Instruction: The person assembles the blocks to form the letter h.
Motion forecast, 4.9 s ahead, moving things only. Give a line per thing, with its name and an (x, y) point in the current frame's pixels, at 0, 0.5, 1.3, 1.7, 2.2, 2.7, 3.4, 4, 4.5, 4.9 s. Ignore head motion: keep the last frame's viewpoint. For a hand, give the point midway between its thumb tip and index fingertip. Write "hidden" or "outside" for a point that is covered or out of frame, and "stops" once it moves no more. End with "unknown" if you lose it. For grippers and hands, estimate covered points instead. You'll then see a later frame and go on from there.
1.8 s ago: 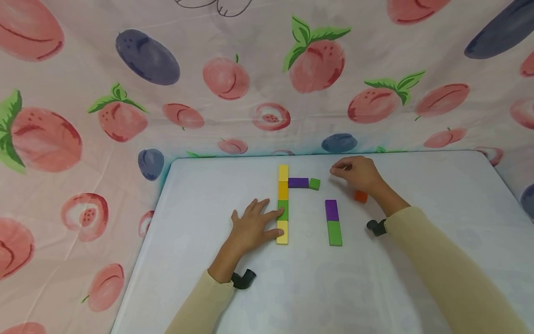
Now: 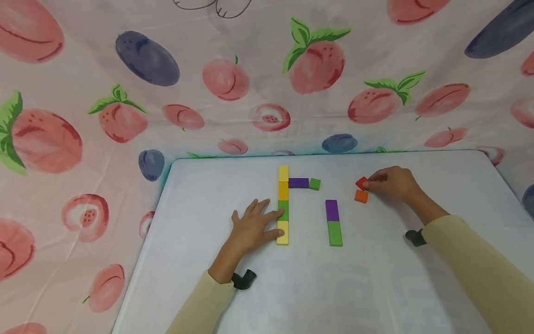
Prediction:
small red square block: (362, 184) (362, 183) (359, 183) (352, 183) (340, 184) (331, 186) (325, 188) stops
right hand: (367, 183) (366, 183) (362, 182) (356, 182) (346, 184) (336, 186) stops

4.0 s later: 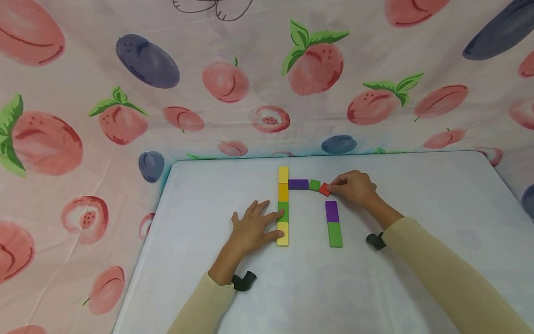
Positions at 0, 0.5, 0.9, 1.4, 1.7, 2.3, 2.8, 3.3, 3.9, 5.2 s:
right hand: (331, 188) (332, 188) (332, 188) (332, 187) (332, 187) (332, 188) (334, 187) (334, 188) (339, 187) (361, 195)

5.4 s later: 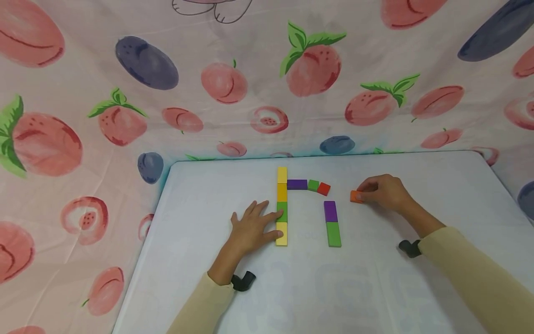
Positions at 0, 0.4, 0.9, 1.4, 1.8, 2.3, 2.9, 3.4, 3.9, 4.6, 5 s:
small orange square block: (356, 197) (349, 195) (338, 193) (331, 194) (329, 195) stops
right hand: (358, 194) (350, 191) (341, 188) (334, 190) (331, 191) (332, 194) (331, 197) (332, 197) (332, 196) (330, 219) (331, 219)

